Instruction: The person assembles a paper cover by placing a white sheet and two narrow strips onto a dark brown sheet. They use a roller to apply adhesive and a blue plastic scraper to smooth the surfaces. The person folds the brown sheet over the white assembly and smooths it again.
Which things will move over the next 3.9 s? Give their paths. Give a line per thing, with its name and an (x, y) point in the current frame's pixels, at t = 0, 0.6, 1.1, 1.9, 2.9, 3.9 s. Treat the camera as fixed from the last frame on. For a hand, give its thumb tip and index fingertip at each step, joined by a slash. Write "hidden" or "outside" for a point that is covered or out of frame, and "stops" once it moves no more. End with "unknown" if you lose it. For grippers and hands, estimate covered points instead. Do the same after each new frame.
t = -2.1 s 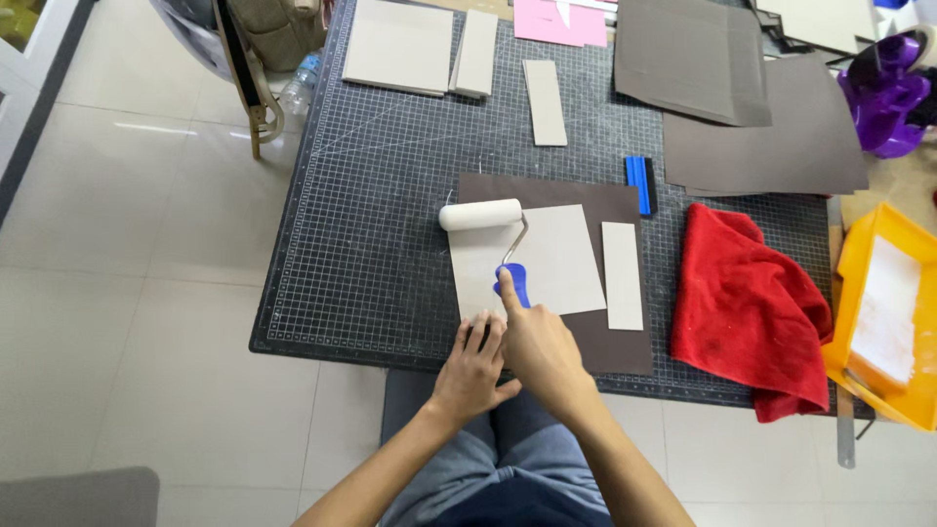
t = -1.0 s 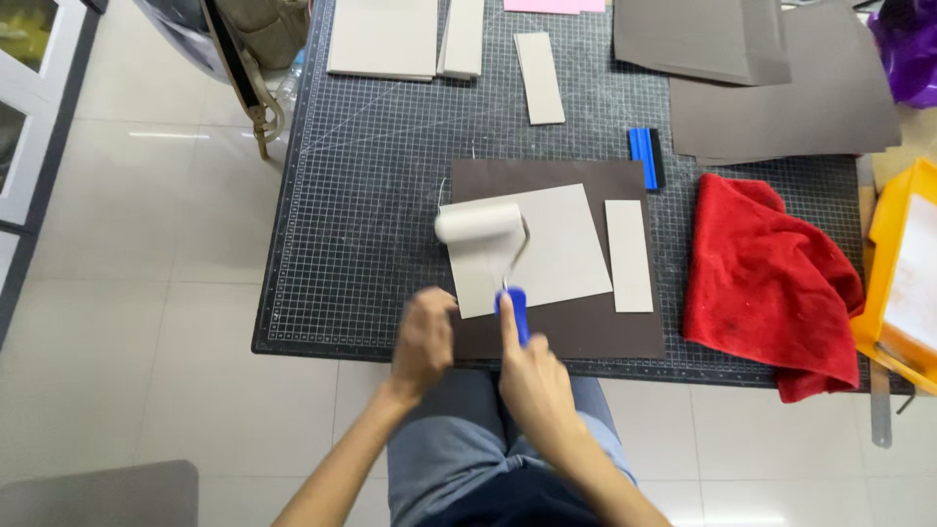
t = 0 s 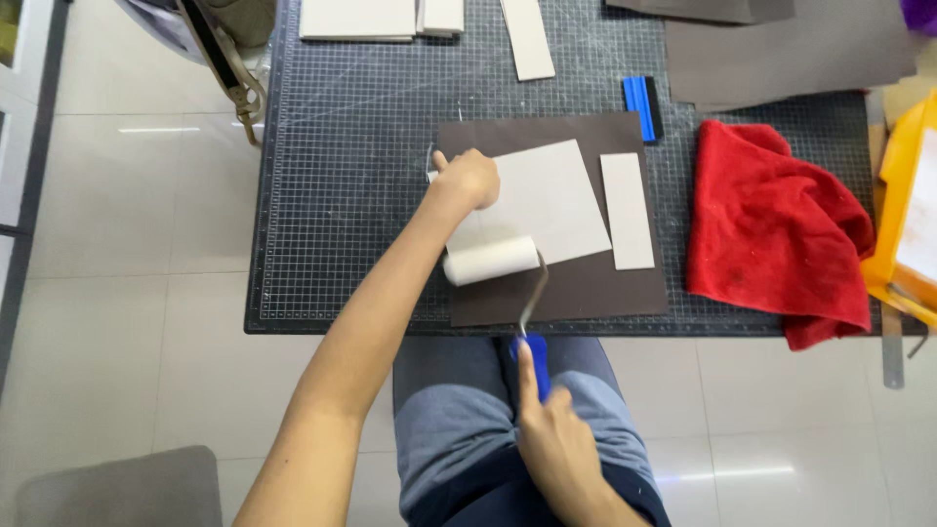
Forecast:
paint roller with blue handle: (533, 302) (523, 275) (502, 207) (614, 287) (639, 260) (663, 230)
left hand: (471, 185)/(478, 190) (456, 180)/(480, 169) (445, 282)/(458, 254) (458, 216)/(483, 205) (457, 223)/(482, 208) (446, 224)/(476, 208)
right hand: (539, 415)/(528, 345) (530, 387)/(521, 316) (506, 311)/(498, 244) (629, 380)/(617, 307) (647, 356)/(644, 290) (642, 322)/(655, 262)

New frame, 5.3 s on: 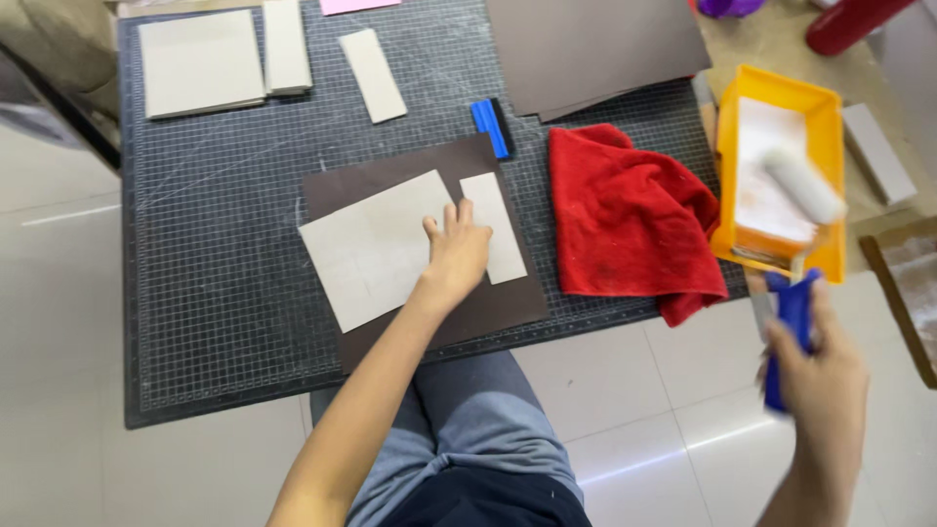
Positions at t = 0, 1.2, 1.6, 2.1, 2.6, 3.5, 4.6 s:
paint roller with blue handle: (799, 263) (762, 256) stops
narrow white cardboard strip: (335, 274) (330, 258) (332, 249) (338, 253) stops
left hand: (475, 254)/(484, 243) (333, 302)/(313, 272) (332, 286)/(316, 263) (340, 287)/(320, 266) (387, 284)/(387, 253) (359, 282)/(343, 249) (339, 304)/(324, 277)
right hand: (767, 336)/(803, 292) (481, 242)/(472, 206) (495, 255)/(485, 221) (507, 253)/(502, 222) (527, 244)/(526, 223) (518, 244)/(520, 222) (487, 264)/(489, 238)

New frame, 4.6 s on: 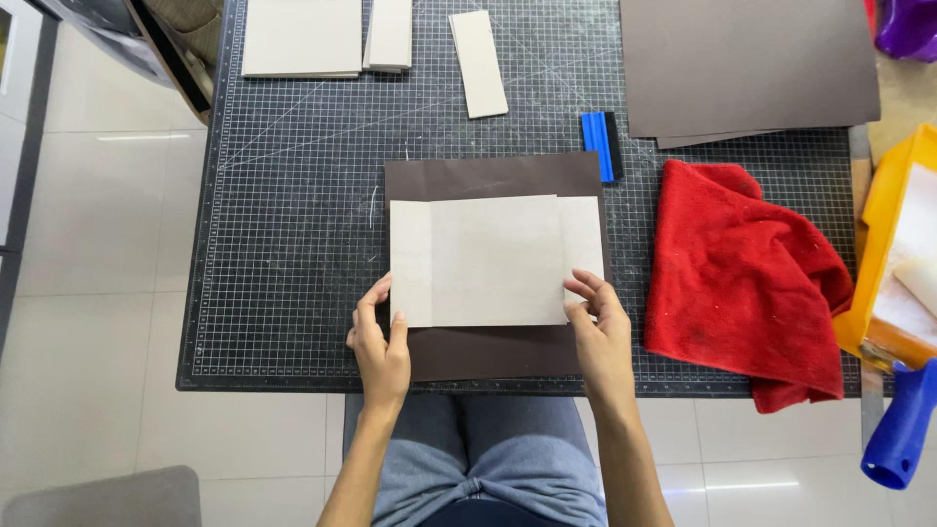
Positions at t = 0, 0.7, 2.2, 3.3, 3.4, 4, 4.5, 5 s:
narrow white cardboard strip: (581, 253) (581, 253) (646, 295) (581, 259) stops
left hand: (400, 313)/(390, 281) (401, 313)/(391, 280) (510, 318)/(536, 287) (522, 316)/(538, 290) (522, 317)/(538, 289) (522, 317)/(538, 289) (517, 320)/(537, 293) (418, 173)/(429, 154)
right hand: (568, 303)/(574, 271) (577, 306)/(578, 277) (669, 302)/(632, 274) (563, 274)/(603, 245) (567, 272)/(601, 243) (574, 273)/(600, 244) (578, 275)/(603, 245) (513, 415)/(536, 375)

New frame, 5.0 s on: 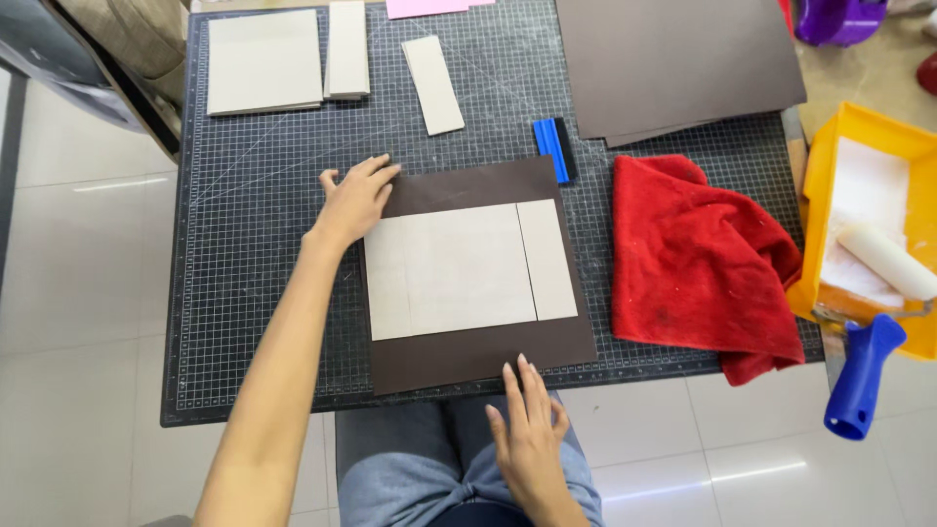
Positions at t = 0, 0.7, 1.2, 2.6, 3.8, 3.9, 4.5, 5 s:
large white cardboard sheet: (467, 268) (457, 304) (456, 294) (460, 288) stops
narrow white cardboard strip: (546, 259) (467, 219) (462, 209) stops
narrow white cardboard strip: (387, 278) (450, 390) (457, 370) stops
dark brown paper sheet: (471, 272) (461, 300) (464, 288) stops
left hand: (386, 191)/(396, 172) (358, 371)/(346, 345) (375, 321)/(383, 312) (388, 271)/(402, 263) (405, 278)/(404, 261) (401, 268)/(400, 257) (404, 239)/(405, 221) (405, 238)/(408, 222)
right hand: (495, 410)/(513, 368) (544, 298)/(560, 264) (534, 327)/(521, 300) (519, 265)/(529, 286) (519, 263)/(530, 285) (519, 261)/(531, 279) (508, 236)/(517, 209) (510, 234)/(514, 209)

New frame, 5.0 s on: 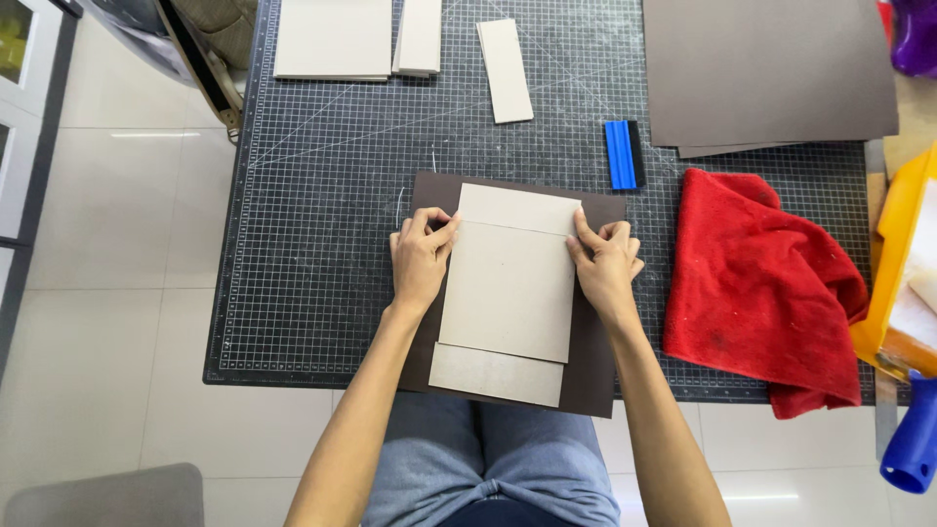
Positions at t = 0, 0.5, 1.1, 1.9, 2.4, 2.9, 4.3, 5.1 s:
right hand: (566, 242)/(573, 217) (567, 239)/(572, 216) (557, 263)/(577, 218) (570, 369)/(560, 329) (576, 360)/(570, 318) (571, 363)/(567, 321) (554, 250)/(576, 216) (556, 253)/(566, 223)

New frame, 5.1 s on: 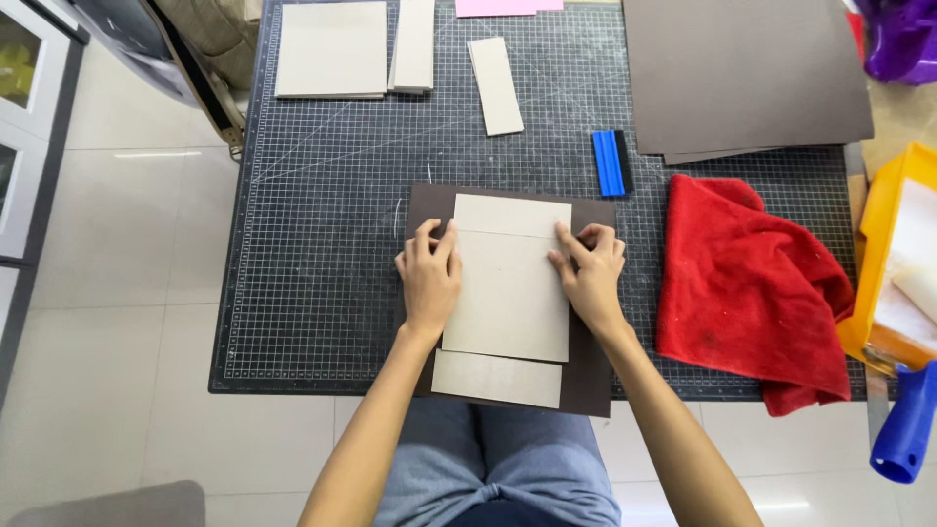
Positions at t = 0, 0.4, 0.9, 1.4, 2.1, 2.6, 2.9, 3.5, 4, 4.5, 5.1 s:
narrow white cardboard strip: (512, 217) (512, 217) (514, 226) (532, 225) (594, 303) stops
narrow white cardboard strip: (496, 379) (496, 379) (500, 387) (487, 378) (432, 302) (435, 315) (448, 335) (459, 342) (474, 380) (495, 393) (426, 298)
left hand: (457, 252)/(451, 225) (456, 240)/(458, 223) (496, 453)/(494, 445) (539, 452)/(541, 437) (401, 356)/(398, 349) (411, 330)/(426, 325) (434, 360)/(450, 348) (414, 360)/(469, 360) (428, 375)/(486, 384) (470, 453)/(488, 404) (444, 348)/(402, 329)
right hand: (550, 254)/(559, 225) (551, 245)/(560, 218) (547, 255)/(561, 217) (574, 254)/(593, 218) (543, 343)/(552, 309) (503, 307)/(483, 297) (456, 387)/(493, 309) (470, 403)/(508, 308) (526, 378)/(516, 321) (521, 354)/(503, 344) (471, 273)/(463, 246)

